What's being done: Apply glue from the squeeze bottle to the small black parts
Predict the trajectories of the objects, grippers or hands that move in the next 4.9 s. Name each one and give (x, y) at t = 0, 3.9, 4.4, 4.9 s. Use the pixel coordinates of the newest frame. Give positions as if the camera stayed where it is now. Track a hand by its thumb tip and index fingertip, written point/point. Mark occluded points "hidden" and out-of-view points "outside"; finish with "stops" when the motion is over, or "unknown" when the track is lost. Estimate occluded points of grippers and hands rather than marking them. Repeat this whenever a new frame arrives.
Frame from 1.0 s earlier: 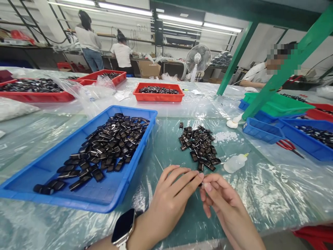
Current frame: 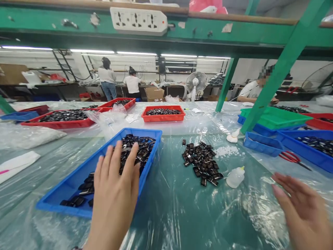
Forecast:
translucent glue squeeze bottle: (235, 178) hidden (235, 208) (235, 206)
left hand: (139, 176)/(147, 154) (211, 208)/(210, 203) (208, 208)/(209, 202) (206, 207)/(209, 201)

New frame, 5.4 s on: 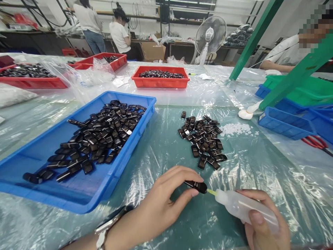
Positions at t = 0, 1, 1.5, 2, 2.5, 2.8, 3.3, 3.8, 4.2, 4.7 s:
translucent glue squeeze bottle: (245, 208) (245, 208) (244, 208) (245, 209) (248, 195) (245, 163) stops
small black plastic part: (197, 186) (197, 187) (197, 188) (198, 189) (173, 158) (176, 162) (187, 175) (195, 189) (200, 195) hidden
left hand: (195, 190)/(205, 185) (195, 191)/(206, 184) (195, 192)/(206, 186) (194, 191)/(207, 187) (173, 162)/(181, 152) (176, 163)/(184, 157) (188, 179)/(196, 173) (192, 192)/(208, 184) (194, 199)/(213, 192) unknown
right hand: (247, 202)/(240, 198) (248, 203)/(239, 198) (248, 205)/(239, 200) (250, 206)/(239, 199) (265, 198)/(248, 185) (239, 169)/(241, 160) (194, 180)/(192, 176) (208, 186)/(202, 193) (212, 193)/(207, 195) (264, 195)/(263, 185)

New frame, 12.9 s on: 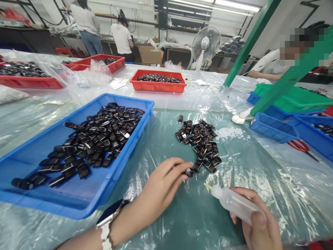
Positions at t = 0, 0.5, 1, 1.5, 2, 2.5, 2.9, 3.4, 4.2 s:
translucent glue squeeze bottle: (238, 204) (246, 166) (219, 179) (239, 162) (240, 164) (240, 164) (240, 164) (240, 164) (238, 168)
small black plastic part: (188, 172) (176, 159) (174, 159) (173, 162) (178, 165) (190, 180) (195, 189) (200, 201) hidden
left hand: (185, 175)/(194, 165) (175, 162)/(181, 158) (175, 162)/(180, 156) (173, 166)/(179, 157) (179, 169)/(185, 161) (189, 186)/(196, 176) (192, 194)/(200, 183) (191, 208)/(205, 197) (189, 183)/(192, 177)
right hand: (254, 207)/(232, 195) (240, 169)/(252, 161) (211, 180)/(215, 161) (237, 161)/(250, 149) (192, 188)/(177, 189) (207, 183)/(202, 190) (208, 187)/(203, 196) (206, 198)/(196, 197) (238, 169)/(237, 162)

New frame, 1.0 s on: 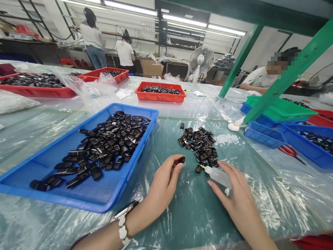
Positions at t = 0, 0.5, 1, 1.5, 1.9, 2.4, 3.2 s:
translucent glue squeeze bottle: (220, 176) (237, 163) (237, 162) (237, 162) (237, 162) (237, 162) (236, 169)
small black plastic part: (180, 160) (180, 162) (184, 165) (195, 178) (200, 185) (205, 194) hidden
left hand: (181, 162)/(185, 158) (180, 165)/(185, 158) (185, 168)/(189, 161) (194, 182)/(200, 174) (197, 189)/(204, 180) (198, 199)/(209, 189) (193, 184)/(195, 178)
right hand: (213, 179)/(216, 162) (234, 162)/(246, 152) (196, 187)/(182, 189) (210, 180)/(206, 186) (211, 182)/(207, 191) (210, 190)/(201, 191) (236, 170)/(235, 164)

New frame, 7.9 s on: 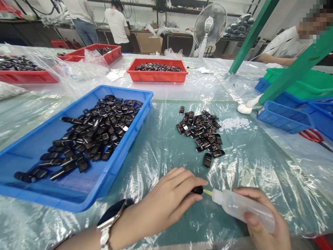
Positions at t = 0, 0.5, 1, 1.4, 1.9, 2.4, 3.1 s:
translucent glue squeeze bottle: hidden hidden hidden (245, 209) (245, 208) (247, 208) (247, 152)
small black plastic part: (197, 190) (197, 189) (199, 190) (199, 191) (200, 191) (197, 187) (170, 155)
left hand: (201, 198)/(209, 186) (202, 198)/(206, 183) (199, 196)/(209, 185) (199, 197)/(210, 186) (199, 195)/(211, 184) (201, 195)/(207, 180) (173, 155)/(177, 152)

